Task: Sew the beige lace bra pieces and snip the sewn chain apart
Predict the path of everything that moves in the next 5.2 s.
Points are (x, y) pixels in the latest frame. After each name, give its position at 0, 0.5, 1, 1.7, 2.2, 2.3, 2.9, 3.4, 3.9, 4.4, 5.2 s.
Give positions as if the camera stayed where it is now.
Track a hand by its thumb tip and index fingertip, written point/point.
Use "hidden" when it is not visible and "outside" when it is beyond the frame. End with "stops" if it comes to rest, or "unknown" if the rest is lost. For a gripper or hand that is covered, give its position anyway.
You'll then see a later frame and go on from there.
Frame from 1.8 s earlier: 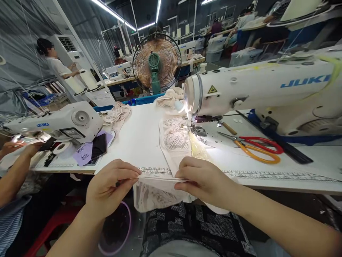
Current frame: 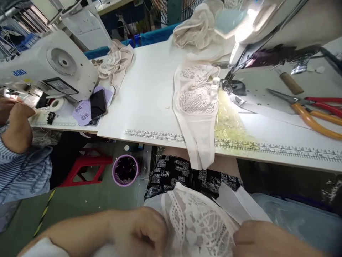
beige lace bra piece: (203, 223) (204, 213) (187, 209) (177, 194) (179, 192) (176, 186) (179, 183) (173, 179) (185, 187) (190, 197) (183, 181)
left hand: outside/(155, 256) outside/(155, 254) (164, 231)/(162, 230) (149, 194)/(162, 209) (141, 192)/(156, 200) (142, 189)/(156, 196) (154, 190)/(160, 190) (149, 185)/(154, 183) (189, 195)/(186, 187) (166, 185)/(169, 186) (157, 164)/(156, 164)

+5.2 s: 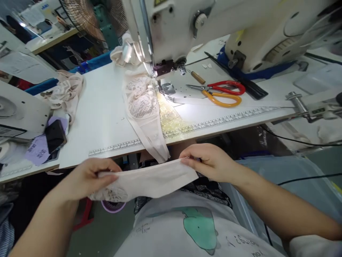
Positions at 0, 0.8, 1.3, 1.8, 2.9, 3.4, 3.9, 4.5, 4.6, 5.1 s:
beige lace bra piece: (142, 183) (132, 142) (123, 142) (133, 190) (166, 181) (165, 171) (160, 173) stops
red and orange scissors: (218, 92) (218, 92) (218, 92) (218, 92) (218, 92) (222, 127) (226, 162) (208, 172) (208, 172) (218, 158)
left hand: (118, 177)/(120, 177) (125, 127)/(126, 128) (117, 128)/(119, 130) (120, 177)/(119, 174) (175, 163)/(173, 170) (168, 158)/(171, 164) (167, 159)/(166, 167) (165, 160)/(165, 166) (166, 160)/(165, 166) (166, 161)/(168, 166)
right hand: (181, 158)/(180, 165) (168, 119)/(168, 120) (168, 117)/(169, 116) (172, 151)/(176, 150) (176, 163)/(179, 165) unknown

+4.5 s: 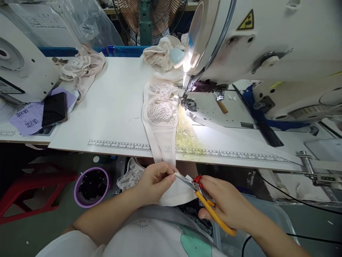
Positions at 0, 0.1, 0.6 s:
red and orange scissors: (206, 198) (205, 198) (221, 187)
right hand: (195, 214)/(206, 200) (193, 211)/(206, 199) (208, 195)/(211, 191)

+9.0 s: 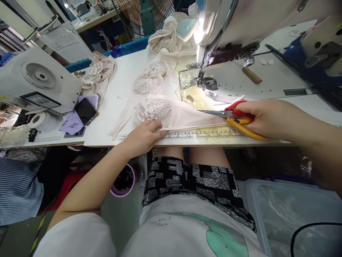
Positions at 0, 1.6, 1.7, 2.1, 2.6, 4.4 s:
red and orange scissors: (234, 118) hidden hidden (230, 119) (225, 116) (212, 157)
left hand: (159, 136)/(167, 133) (155, 134)/(166, 132) (156, 135)/(166, 132) (155, 137)/(166, 132) (146, 133)/(163, 130) (158, 139)/(165, 134)

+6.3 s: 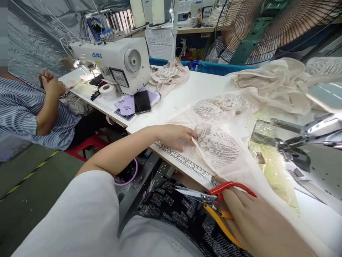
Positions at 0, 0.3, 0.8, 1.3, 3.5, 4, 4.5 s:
beige lace bra piece: (224, 151) (224, 152) (221, 150) (221, 150) hidden (190, 216) (196, 213)
red and orange scissors: (218, 202) (215, 202) (214, 202) (213, 202) hidden hidden outside

